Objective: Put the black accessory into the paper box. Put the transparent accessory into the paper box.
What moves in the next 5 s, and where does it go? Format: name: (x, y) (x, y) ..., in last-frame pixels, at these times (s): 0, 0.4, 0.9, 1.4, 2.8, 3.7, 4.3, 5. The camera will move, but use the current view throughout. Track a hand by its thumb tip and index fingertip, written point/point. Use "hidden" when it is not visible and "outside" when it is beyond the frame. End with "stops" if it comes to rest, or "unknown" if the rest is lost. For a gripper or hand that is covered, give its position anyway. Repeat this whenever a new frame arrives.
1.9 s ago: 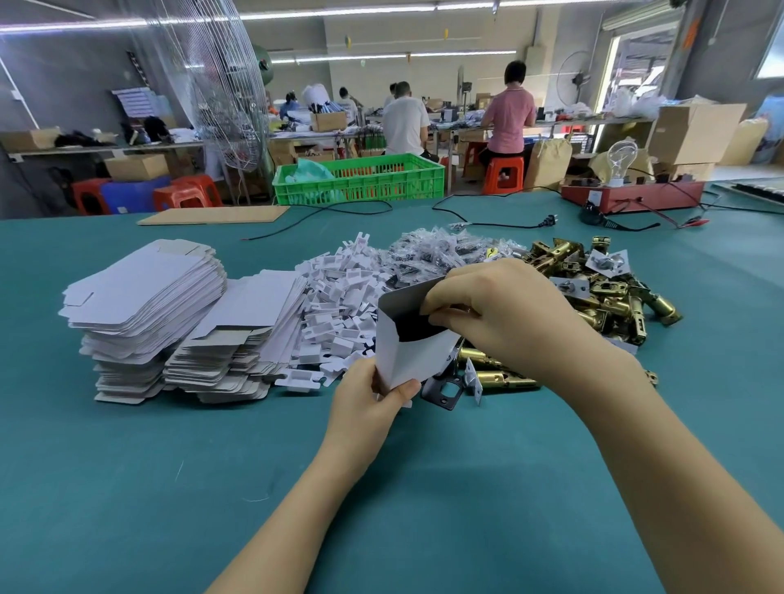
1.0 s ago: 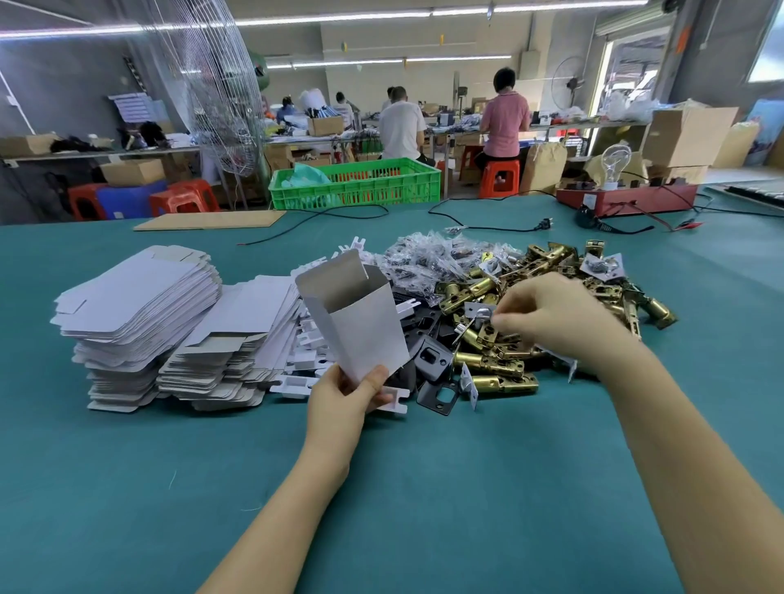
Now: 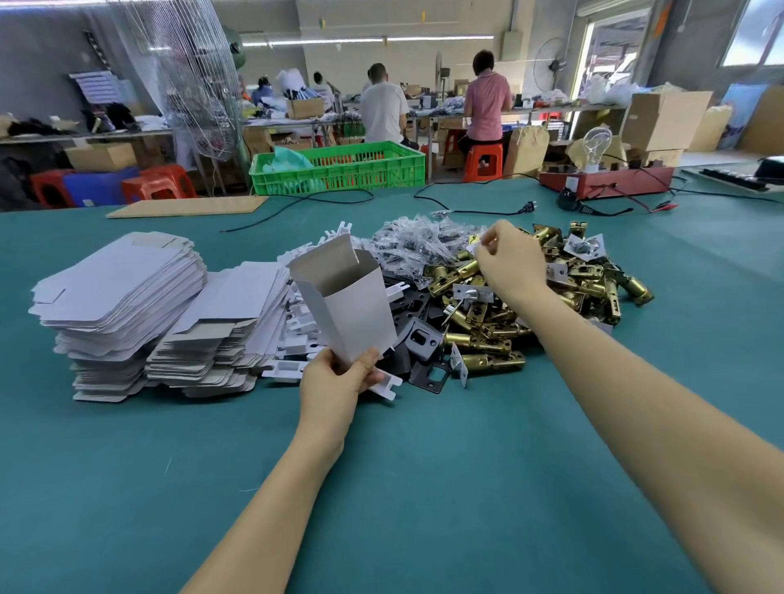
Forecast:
white paper box: (347, 301) (368, 307) (404, 334) (387, 314) (401, 319) (440, 328) (440, 362) (435, 362)
left hand: (372, 349)/(366, 348) (379, 356)/(371, 347) (392, 368)/(386, 346) (388, 367)/(381, 360) (398, 370)/(391, 363) (434, 385)/(428, 368) (440, 405)/(413, 341) (419, 375)/(402, 315)
right hand: (481, 243)/(481, 245) (440, 256)/(437, 255) (457, 237)/(452, 244) (519, 226)/(516, 218) (442, 257)/(444, 252) (429, 357)/(453, 308) (426, 394)/(428, 352) (444, 361)/(459, 301)

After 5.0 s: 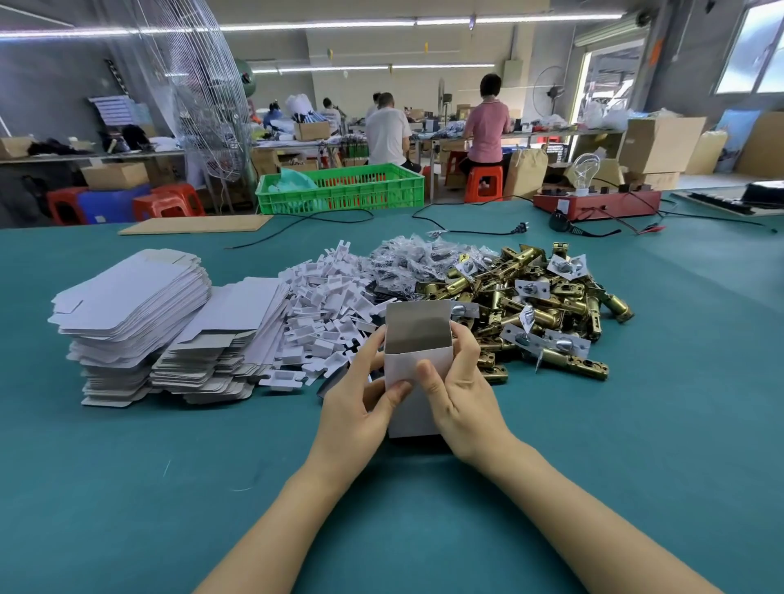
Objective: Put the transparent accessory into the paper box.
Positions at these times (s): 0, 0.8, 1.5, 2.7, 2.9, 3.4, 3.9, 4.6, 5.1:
white paper box: (418, 371) (419, 381) (418, 389) (418, 395) (418, 397) (417, 399) (419, 396) (423, 390) (445, 373)
left hand: (404, 384)/(388, 327) (404, 387)/(402, 350) (393, 372)/(402, 347) (386, 343)/(397, 324) (389, 345)/(404, 340) (387, 354)/(402, 351) (398, 357)/(409, 346) (420, 433)/(413, 362) (432, 393)/(419, 368)
right hand: (422, 368)/(442, 315) (448, 346)/(446, 340) (437, 344)/(441, 323) (434, 342)/(428, 343) (436, 345)/(430, 346) (442, 348)/(432, 346) (435, 362)/(435, 349) (433, 361)/(439, 355) (432, 351)/(465, 324)

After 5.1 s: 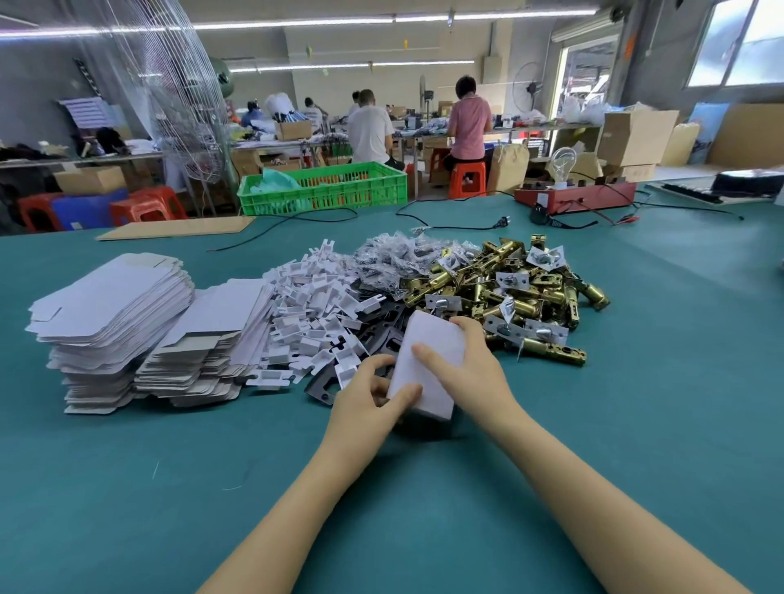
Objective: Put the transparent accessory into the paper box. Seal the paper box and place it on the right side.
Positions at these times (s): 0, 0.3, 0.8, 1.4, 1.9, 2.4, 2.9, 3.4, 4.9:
white paper box: (428, 364) (454, 371) (624, 325) (626, 365) stops
white paper box: (217, 310) (217, 310) (217, 310) (217, 310) (217, 310) (217, 310) (217, 310) (227, 262) (421, 351)
left hand: (417, 385)/(403, 360) (456, 405)/(438, 369) (430, 390)/(425, 387) (427, 388)/(426, 391) (411, 380)/(420, 388) (383, 365)/(395, 362) (264, 318)/(215, 297) (201, 296)/(208, 291) (411, 345)/(414, 333)
right hand: (416, 344)/(448, 317) (420, 353)/(474, 341) (580, 304)/(635, 294) (606, 324)/(655, 340) (584, 304)/(625, 302) (426, 338)/(436, 354) (438, 337)/(445, 353) (440, 338)/(445, 354) (445, 317)/(419, 306)

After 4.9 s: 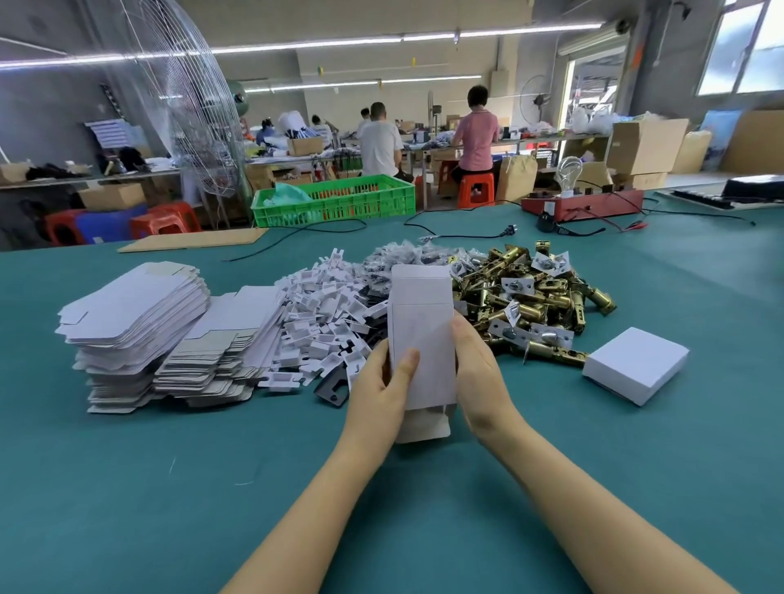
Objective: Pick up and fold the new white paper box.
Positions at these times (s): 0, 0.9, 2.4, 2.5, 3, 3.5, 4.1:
white paper box: (423, 345) (374, 331) (415, 358) (417, 358) (427, 370) (427, 382) (426, 381)
left hand: (416, 346)/(419, 334) (371, 337)/(391, 334) (399, 336)/(404, 311) (401, 336)/(407, 312) (409, 343)/(415, 322) (407, 346)/(411, 325) (402, 323)/(400, 323)
right hand: (449, 318)/(423, 307) (429, 380)/(420, 345) (438, 333)/(427, 300) (438, 332)/(441, 295) (447, 323)/(446, 322) (443, 322)/(457, 308) (449, 311)/(444, 309)

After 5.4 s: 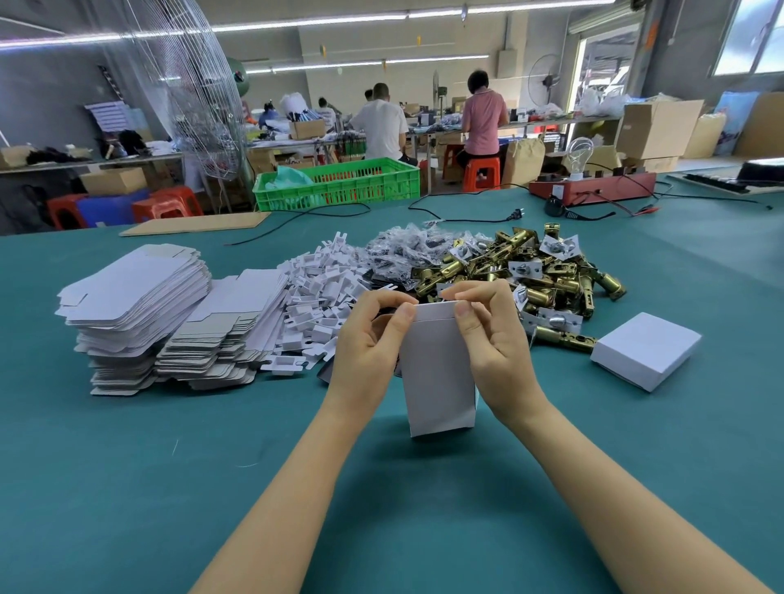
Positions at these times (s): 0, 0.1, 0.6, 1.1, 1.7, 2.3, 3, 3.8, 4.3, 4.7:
white paper box: (437, 369) (438, 369) (438, 368) (445, 359) (446, 377) (451, 368) (454, 370) (386, 367) (431, 334) (436, 321)
left hand: (409, 305)/(415, 305) (412, 306)/(416, 307) (410, 304)/(423, 301) (416, 297)/(427, 290) (411, 303)/(425, 310) (420, 312)/(427, 312) (448, 318)/(459, 313) (315, 316)/(330, 317) (407, 372)/(382, 354) (437, 370)/(407, 353)
right hand: (458, 303)/(452, 300) (461, 304)/(455, 299) (460, 301)/(454, 297) (469, 298)/(460, 293) (472, 298)/(459, 298) (478, 298)/(475, 288) (473, 314)/(476, 286) (409, 344)/(421, 375) (463, 324)/(468, 288) (443, 301)/(473, 266)

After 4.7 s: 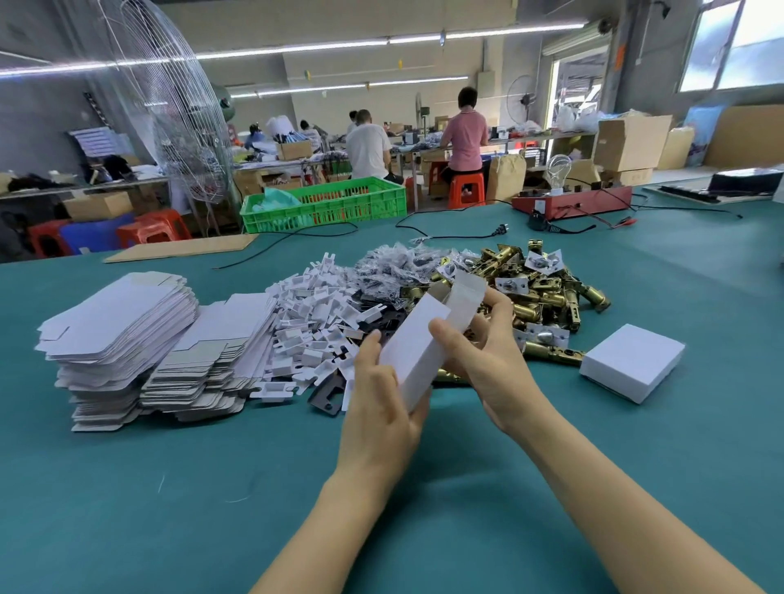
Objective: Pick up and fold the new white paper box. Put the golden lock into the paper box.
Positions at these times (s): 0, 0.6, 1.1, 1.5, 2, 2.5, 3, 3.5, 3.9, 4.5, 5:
white paper box: (425, 343) (419, 371) (415, 368) (417, 372) (415, 370) (412, 368) (414, 367) (413, 371) (413, 372) (414, 371) (420, 373)
golden lock latch: (519, 288) (519, 288) (519, 288) (519, 286) (519, 284) (519, 282) (490, 284) (431, 290) (426, 306) (420, 315) (429, 329)
left hand: (428, 391)/(397, 376) (438, 384)/(379, 314) (428, 391)/(394, 324) (427, 376)/(396, 332) (428, 371)/(393, 324) (420, 369)/(391, 325) (420, 370)/(392, 326) (423, 369)/(392, 324) (423, 372)/(395, 324) (422, 375)/(389, 322) (425, 380)/(396, 325)
right hand: (431, 324)/(459, 287) (420, 359)/(433, 319) (424, 365)/(423, 299) (492, 301)/(478, 296) (491, 318)/(491, 326) (496, 278)/(499, 273) (499, 262)/(487, 259) (421, 281)/(439, 267) (413, 306)/(415, 276) (416, 317)/(420, 291) (419, 337)/(421, 310)

